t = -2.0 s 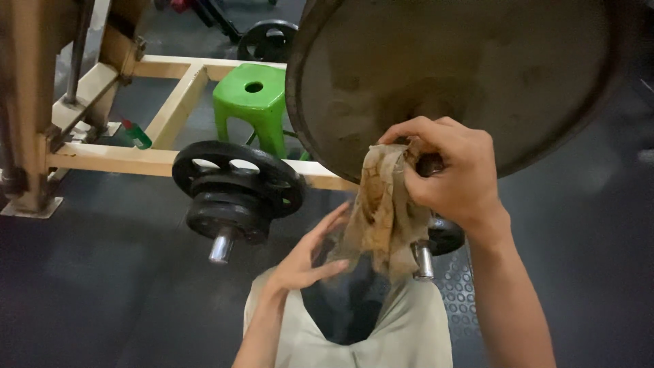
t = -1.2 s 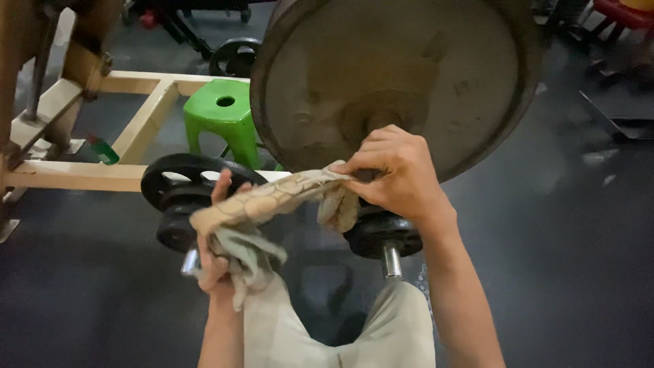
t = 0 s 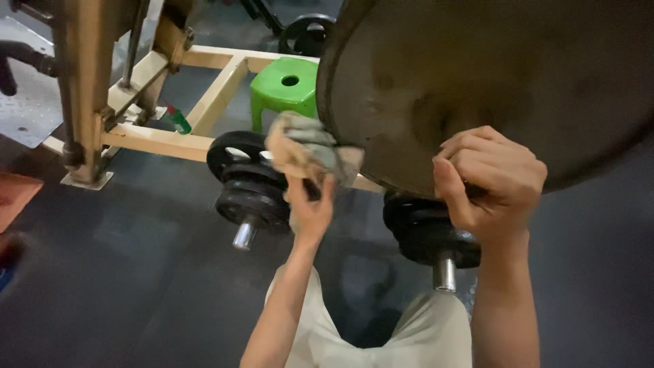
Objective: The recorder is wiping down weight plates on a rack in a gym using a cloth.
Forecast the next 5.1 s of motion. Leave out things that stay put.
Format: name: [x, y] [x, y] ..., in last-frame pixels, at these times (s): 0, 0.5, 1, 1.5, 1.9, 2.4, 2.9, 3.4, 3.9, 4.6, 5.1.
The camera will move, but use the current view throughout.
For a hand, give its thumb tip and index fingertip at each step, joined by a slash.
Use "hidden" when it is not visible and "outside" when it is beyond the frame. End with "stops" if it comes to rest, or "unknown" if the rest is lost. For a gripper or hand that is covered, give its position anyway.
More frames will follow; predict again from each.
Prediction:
stained beige cloth: [312, 151] [344, 170] [343, 96] [347, 86] [339, 84] [338, 116] [356, 172] [384, 186] [379, 254] [347, 191] [324, 197]
left hand: [329, 178]/[312, 162] [345, 175]/[345, 165] [346, 104]/[327, 71] [342, 68]/[336, 46] [334, 80]/[336, 82] [327, 113]/[328, 108] [348, 163]/[341, 154] [408, 205]/[409, 189] [368, 250]/[358, 252] [343, 194]/[339, 175] [308, 179]/[300, 157]
right hand: [440, 151]/[452, 202] [452, 162]/[446, 207] [453, 162]/[445, 210] [443, 159]/[434, 205] [438, 167]/[426, 207] [439, 162]/[425, 204] [455, 151]/[438, 198] [453, 139]/[436, 185] [454, 140]/[435, 192] [471, 147]/[449, 194] [469, 149]/[445, 194]

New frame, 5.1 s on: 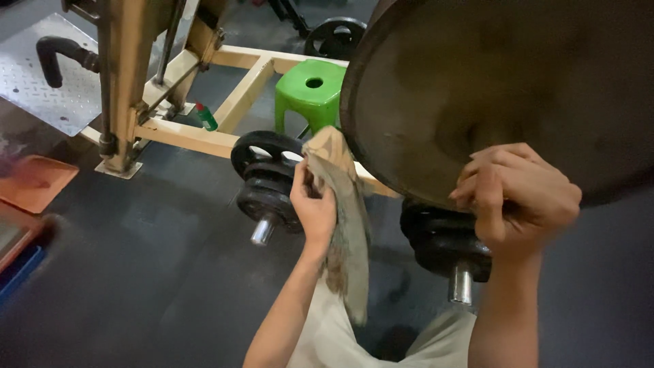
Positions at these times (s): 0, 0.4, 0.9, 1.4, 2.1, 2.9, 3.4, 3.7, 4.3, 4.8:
stained beige cloth: [339, 199] [342, 110] [360, 107] [354, 106] [365, 179] [350, 135] [350, 153] [376, 192] [347, 124] [364, 94]
left hand: [325, 181]/[318, 159] [339, 132]/[333, 112] [344, 100]/[336, 97] [332, 105]/[329, 107] [352, 169]/[338, 144] [338, 132]/[335, 125] [339, 150]/[332, 140] [371, 180]/[358, 165] [345, 126]/[317, 96] [344, 96]/[347, 62]
right hand: [489, 159]/[462, 203] [486, 161]/[459, 203] [488, 165]/[458, 204] [486, 159]/[455, 201] [482, 164]/[451, 204] [493, 155]/[461, 203] [490, 147]/[454, 193] [481, 150]/[447, 189] [487, 157]/[457, 202] [486, 166]/[453, 202]

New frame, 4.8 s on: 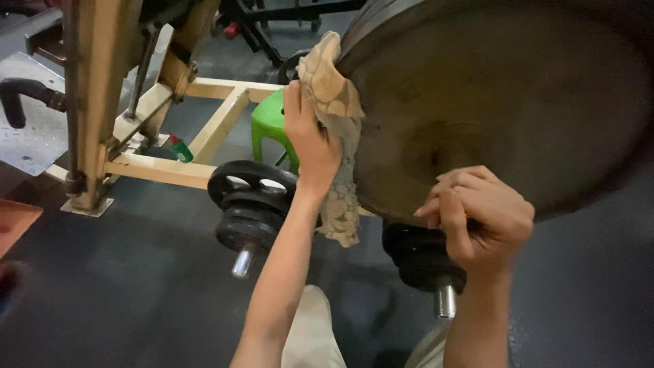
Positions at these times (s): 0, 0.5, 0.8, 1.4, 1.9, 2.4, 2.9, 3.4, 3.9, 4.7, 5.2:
stained beige cloth: [335, 118] [324, 134] [328, 162] [336, 180] [356, 202] [373, 173] [424, 310] [572, 194] [477, 145] [416, 202] [362, 165]
large gray metal weight plate: [475, 112] [475, 112] [475, 112] [475, 112] [475, 112] [475, 112] [475, 112] [475, 112] [455, 109] [456, 97] [459, 100]
left hand: [316, 120]/[316, 89] [308, 124]/[298, 87] [312, 145]/[295, 114] [345, 180]/[310, 163] [370, 213]/[368, 199] [385, 196]/[389, 166] [419, 305]/[434, 290] [335, 136]/[342, 125] [325, 91]/[322, 47] [310, 130]/[290, 98] [313, 138]/[292, 107]
right hand: [449, 185]/[424, 219] [442, 185]/[418, 219] [438, 182]/[414, 215] [441, 170]/[418, 209] [435, 166]/[417, 209] [429, 179]/[424, 215] [403, 334]/[438, 295] [573, 185]/[592, 180] [472, 147]/[473, 133] [389, 195]/[399, 202] [342, 178]/[352, 142]

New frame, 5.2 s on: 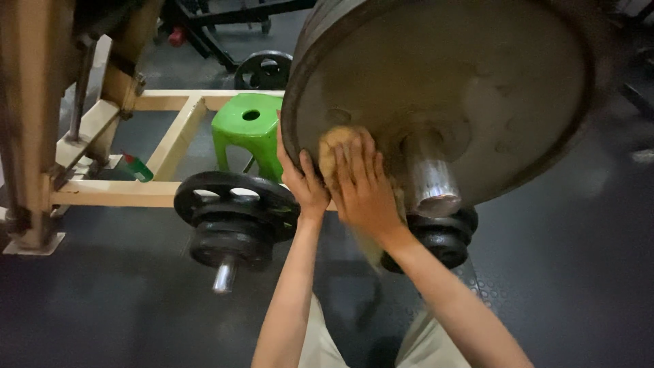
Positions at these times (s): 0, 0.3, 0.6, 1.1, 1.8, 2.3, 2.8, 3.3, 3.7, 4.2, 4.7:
stained beige cloth: [347, 169] [325, 135] [340, 181] [478, 198] [527, 145] [482, 182] [530, 94] [536, 131] [488, 174] [548, 153] [481, 210]
large gray metal weight plate: [434, 97] [435, 96] [442, 97] [437, 106] [423, 109] [423, 105] [420, 105] [431, 101] stops
left hand: [297, 148]/[272, 119] [301, 154]/[277, 127] [308, 158]/[283, 129] [305, 164]/[280, 133] [302, 169]/[275, 144] [307, 164]/[279, 134] [308, 168]/[282, 144] [305, 174]/[276, 152] [307, 169]/[278, 153] [309, 182]/[280, 164] [311, 185]/[280, 165]
right hand: [328, 184]/[335, 148] [310, 138]/[302, 101] [329, 179]/[316, 162] [481, 192]/[484, 175] [504, 149]/[535, 113] [453, 192]/[503, 160] [532, 86]/[513, 49] [469, 145]/[552, 111] [483, 151]/[547, 143] [637, 77]/[648, 29] [534, 193]/[567, 189]

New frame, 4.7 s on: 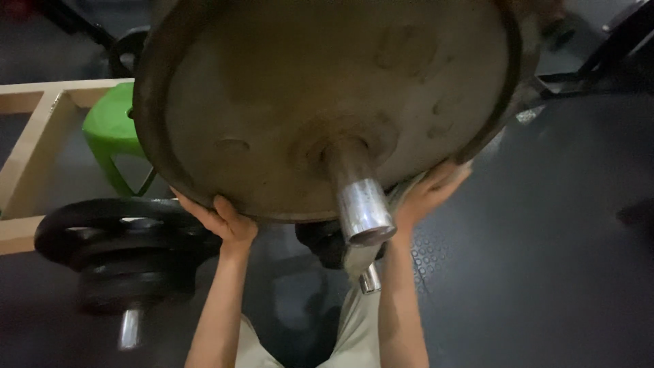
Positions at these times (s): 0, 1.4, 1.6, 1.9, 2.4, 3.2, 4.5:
stained beige cloth: [404, 194] [383, 197] [402, 186] [469, 127] [477, 55] [470, 140] [392, 134]
large gray metal weight plate: [337, 92] [316, 97] [318, 90] [337, 95] [344, 90] [343, 95] [326, 92]
left hand: [217, 200]/[174, 181] [203, 196]/[160, 182] [209, 194]/[170, 181] [189, 118]/[141, 67] [267, 27]/outside [246, 30]/outside [179, 98]/[135, 35]
right hand: [447, 173]/[473, 166] [398, 191]/[404, 175] [390, 186]/[447, 167] [468, 79]/[519, 13] [509, 25]/outside [489, 121]/[541, 96] [400, 155]/[387, 127]

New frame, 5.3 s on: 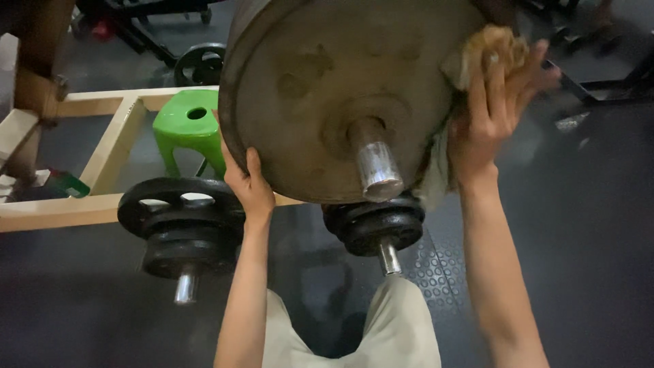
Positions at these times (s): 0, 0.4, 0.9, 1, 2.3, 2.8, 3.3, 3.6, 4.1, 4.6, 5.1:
stained beige cloth: [475, 82] [413, 134] [366, 108] [375, 109] [320, 91] [343, 130] [358, 176] [371, 175] [394, 160] [370, 167] [400, 155]
left hand: [245, 147]/[219, 119] [256, 170]/[228, 154] [259, 172]/[216, 164] [259, 182]/[211, 175] [344, 153]/[350, 99] [362, 177]/[352, 143] [322, 177]/[320, 144] [400, 152]/[402, 119] [364, 171]/[386, 134] [351, 164]/[379, 124] [370, 200]/[380, 183]
right hand: [475, 78]/[472, 52] [408, 146]/[408, 120] [363, 109]/[344, 94] [376, 117]/[364, 95] [389, 176]/[385, 155] [405, 163]/[417, 117] [356, 168]/[348, 176] [357, 145]/[372, 166] [360, 156]/[346, 158] [342, 167]/[345, 153] [365, 191]/[345, 187]

